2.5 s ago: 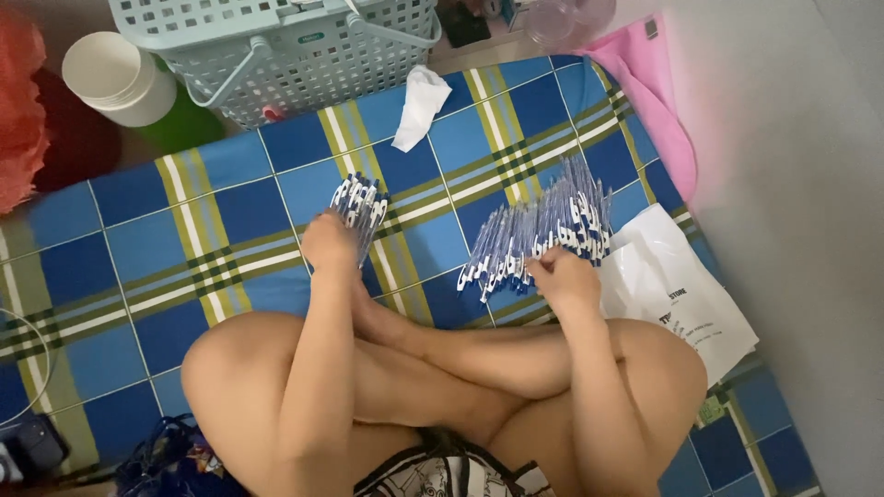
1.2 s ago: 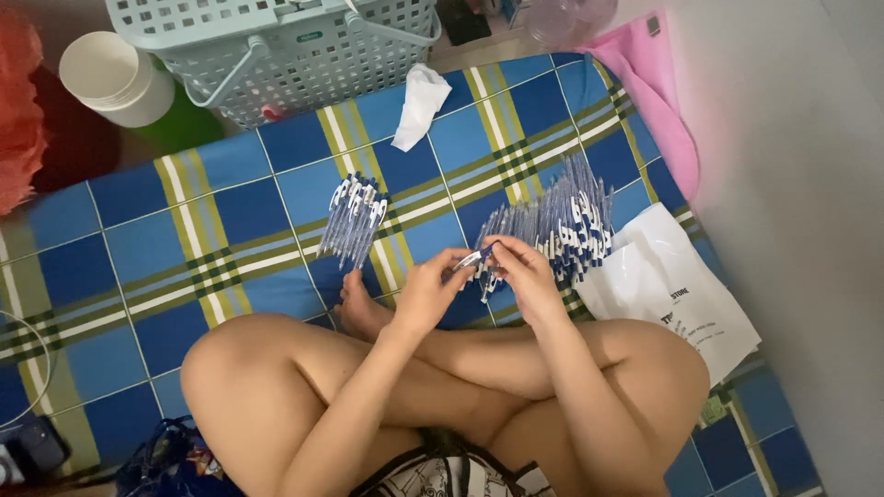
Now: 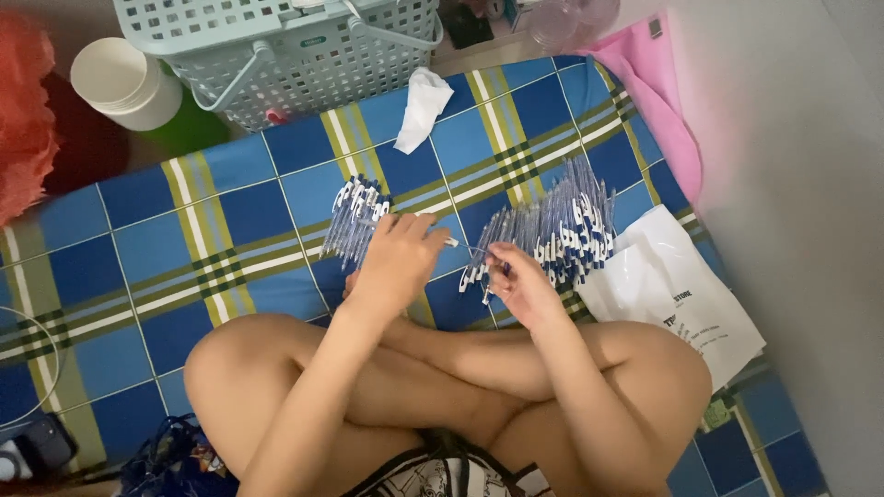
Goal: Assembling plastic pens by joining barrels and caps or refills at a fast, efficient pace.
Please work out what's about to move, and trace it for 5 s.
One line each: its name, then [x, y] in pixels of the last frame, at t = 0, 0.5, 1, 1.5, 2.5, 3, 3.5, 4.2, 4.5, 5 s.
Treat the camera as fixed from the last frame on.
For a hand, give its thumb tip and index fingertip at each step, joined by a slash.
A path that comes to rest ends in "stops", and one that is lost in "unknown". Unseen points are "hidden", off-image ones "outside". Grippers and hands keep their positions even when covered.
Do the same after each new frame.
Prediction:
clear pen with white clip: [421, 235] [418, 245] [444, 262] [455, 272] [467, 282] [474, 287] [534, 275] hidden hidden hidden
clear pen with white clip: hidden hidden hidden hidden hidden hidden hidden [350, 211] [420, 229] [467, 267]
left hand: [434, 235]/[443, 238] [430, 248]/[434, 231] [440, 255]/[458, 256] [451, 266]/[470, 269] [469, 269]/[482, 273] [473, 287]/[476, 289] [397, 218]/[392, 202] [362, 225]/[356, 219] [421, 242]/[418, 226] [472, 273]/[470, 267]
right hand: [496, 250]/[490, 247] [517, 239]/[506, 238] [530, 232]/[518, 240] [507, 240]/[503, 257] [495, 248]/[479, 245] [475, 276]/[479, 311] [528, 276]/[533, 270] [545, 268]/[562, 287] [516, 251]/[517, 258] [491, 251]/[485, 250]

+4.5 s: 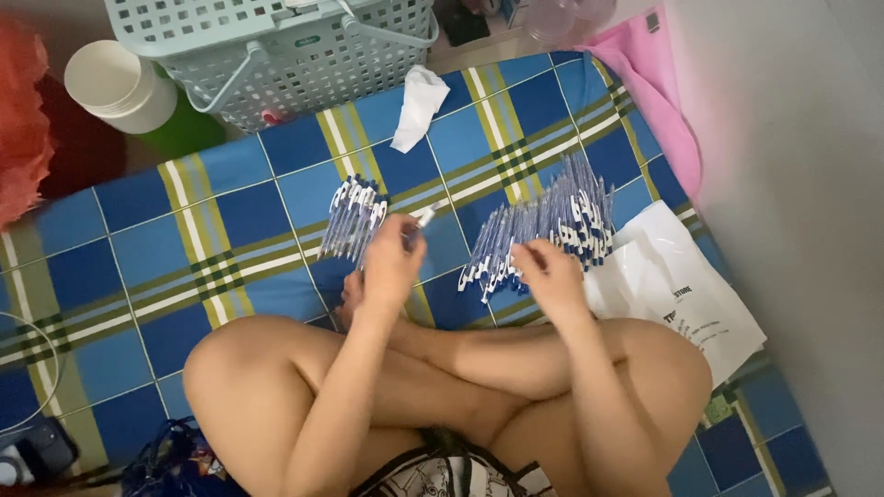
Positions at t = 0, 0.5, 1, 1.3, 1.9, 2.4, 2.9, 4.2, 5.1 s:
clear pen with white clip: [416, 228] [464, 266] [463, 266] [461, 266] [441, 257] [424, 247] [428, 265] [445, 271] [460, 277]
blue pen refill with plunger: hidden hidden hidden [515, 237] [477, 266] [486, 253] [489, 249] [480, 257] hidden
left hand: [417, 241]/[414, 225] [469, 272]/[467, 266] [468, 271]/[468, 262] [469, 274]/[468, 265] [443, 254]/[450, 257] [427, 249]/[435, 243] [426, 263]/[434, 243] [447, 276]/[453, 261] [462, 286]/[468, 270]
right hand: [513, 249]/[514, 255] [488, 249]/[482, 248] [502, 234]/[496, 240] [536, 225]/[528, 228] [481, 251]/[462, 255] [504, 248]/[502, 248] [514, 236]/[505, 242] [481, 251]/[483, 251] [487, 255]/[475, 252]

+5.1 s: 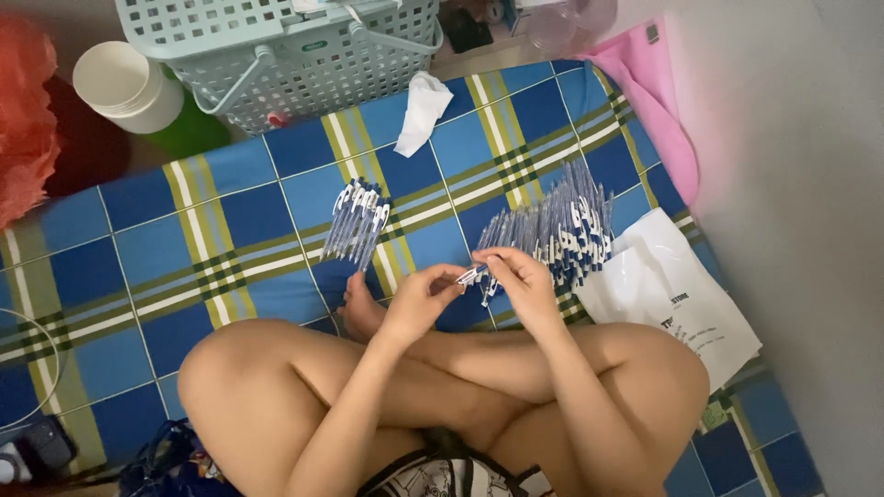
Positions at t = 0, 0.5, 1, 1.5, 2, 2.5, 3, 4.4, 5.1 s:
clear pen with white clip: [461, 279] [465, 288] [526, 260] hidden hidden hidden hidden hidden hidden
clear pen with white clip: hidden hidden hidden [388, 231] [441, 262] [465, 290] [463, 289] [440, 286] [448, 292]
blue pen refill with plunger: hidden hidden hidden hidden hidden hidden [497, 267] [495, 286] [487, 278]
left hand: [463, 287]/[470, 272] [462, 295]/[471, 286] [414, 240]/[409, 230] [392, 249]/[383, 239] [445, 272]/[443, 263] [469, 299]/[470, 288] [463, 294]/[466, 284] [436, 297]/[439, 283] [440, 298]/[446, 286]
right hand: [489, 257]/[477, 254] [485, 283]/[483, 301] [528, 276]/[531, 266] [544, 272]/[557, 281] [532, 267]/[536, 269] [484, 275]/[484, 277] [514, 257]/[510, 256] [516, 274]/[508, 275] [510, 266]/[502, 267]

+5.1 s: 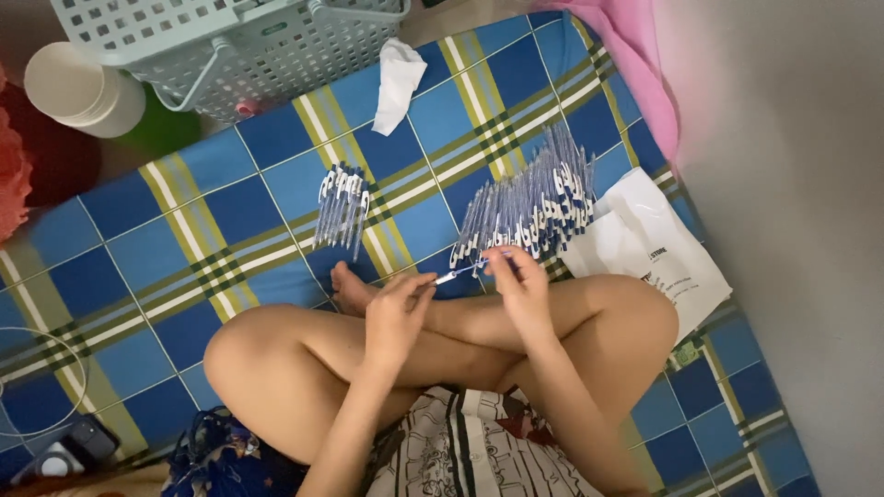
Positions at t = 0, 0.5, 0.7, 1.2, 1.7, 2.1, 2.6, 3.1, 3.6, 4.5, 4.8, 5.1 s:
clear pen with white clip: [437, 282] [446, 287] [449, 288] [447, 287] [464, 307] [476, 262] hidden hidden hidden hidden hidden hidden
clear pen with white clip: hidden hidden hidden hidden hidden [364, 208] [392, 221] [441, 271] [443, 275] [407, 263] [399, 265] [393, 265]
left hand: [430, 288]/[434, 276] [442, 295]/[447, 283] [445, 296]/[451, 284] [433, 292]/[443, 284] [458, 300]/[463, 303] [368, 226]/[363, 224] [394, 238]/[388, 222] [450, 283]/[451, 276] [449, 287]/[447, 275] [422, 259]/[429, 266] [409, 262]/[419, 263] [398, 266]/[408, 262]
right hand: [493, 254]/[486, 254] [494, 257]/[482, 245] [493, 258]/[480, 250] [475, 282]/[466, 277] [462, 316]/[466, 318] [466, 271]/[475, 266] [464, 266]/[469, 279] [462, 255]/[463, 255] [472, 256]/[463, 251] [463, 269]/[453, 268] [470, 272]/[468, 266] [491, 260]/[487, 258]

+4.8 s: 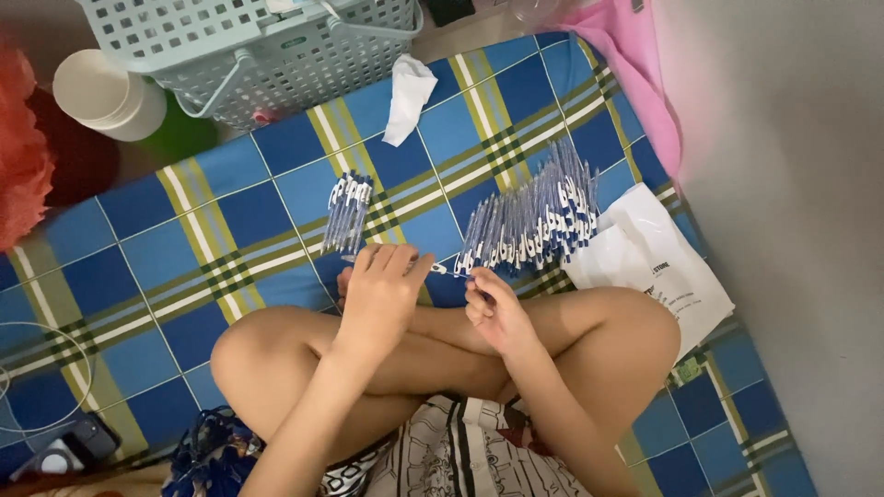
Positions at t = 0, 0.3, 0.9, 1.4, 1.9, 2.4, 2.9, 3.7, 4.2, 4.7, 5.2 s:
clear pen with white clip: [407, 265] [401, 266] [435, 300] [442, 291] [443, 291] [451, 296] [446, 298] [484, 276] hidden hidden hidden
blue pen refill with plunger: [463, 276] [471, 272] [488, 278] [488, 273] [479, 277] hidden hidden hidden hidden hidden hidden
clear pen with white clip: hidden hidden hidden hidden hidden hidden hidden hidden [377, 210] [449, 279] [453, 285]
left hand: [417, 263]/[427, 264] [406, 267]/[416, 263] [433, 289]/[449, 284] [445, 297]/[449, 283] [447, 298]/[452, 286] [453, 305]/[459, 290] [446, 307]/[454, 292] [383, 219]/[370, 207] [381, 222]/[373, 226] [451, 296]/[444, 286] [452, 295]/[452, 290]
right hand: [475, 278]/[473, 272] [495, 267]/[491, 264] [506, 259]/[495, 269] [519, 253]/[508, 264] [501, 271]/[478, 257] [489, 271]/[472, 267] [474, 286]/[465, 282] [475, 285]/[481, 287] [472, 269]/[481, 291] [462, 264]/[463, 262] [474, 261]/[461, 258]

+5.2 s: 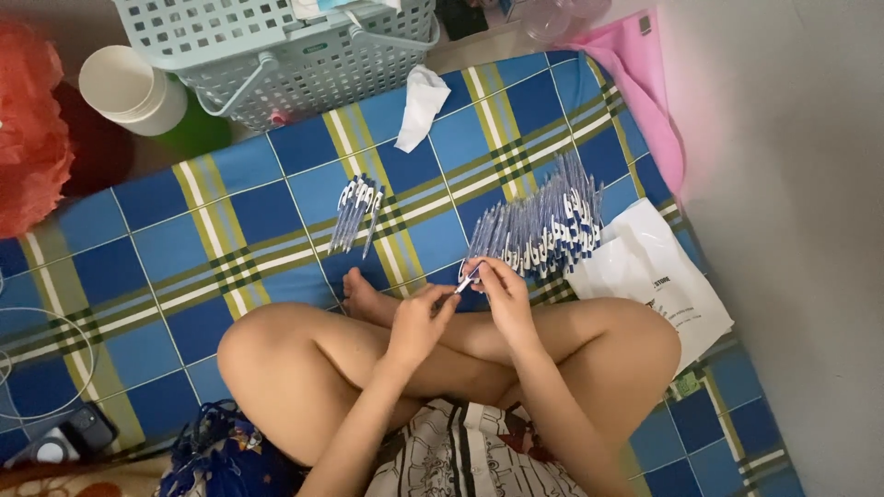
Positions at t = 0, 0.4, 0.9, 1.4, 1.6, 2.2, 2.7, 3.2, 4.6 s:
clear pen with white clip: [460, 287] [449, 292] [439, 281] [425, 270] [435, 278] [447, 286] [452, 290] [464, 294] [490, 281]
blue pen refill with plunger: hidden [498, 278] [472, 296] [477, 279] [489, 284] [496, 273] [495, 276] [500, 274] hidden
left hand: [459, 297]/[459, 293] [451, 300]/[450, 289] [433, 276]/[440, 275] [419, 274]/[428, 265] [427, 289]/[429, 267] [443, 296]/[449, 282] [448, 300]/[457, 286] [459, 305]/[467, 290] [397, 222]/[393, 217]
right hand: [482, 265]/[470, 261] [500, 266]/[496, 264] [474, 284]/[461, 283] [504, 279]/[495, 275] [510, 275]/[500, 278] [532, 257]/[515, 269] [520, 263]/[510, 269] [511, 264]/[495, 262] [468, 298]/[479, 296]

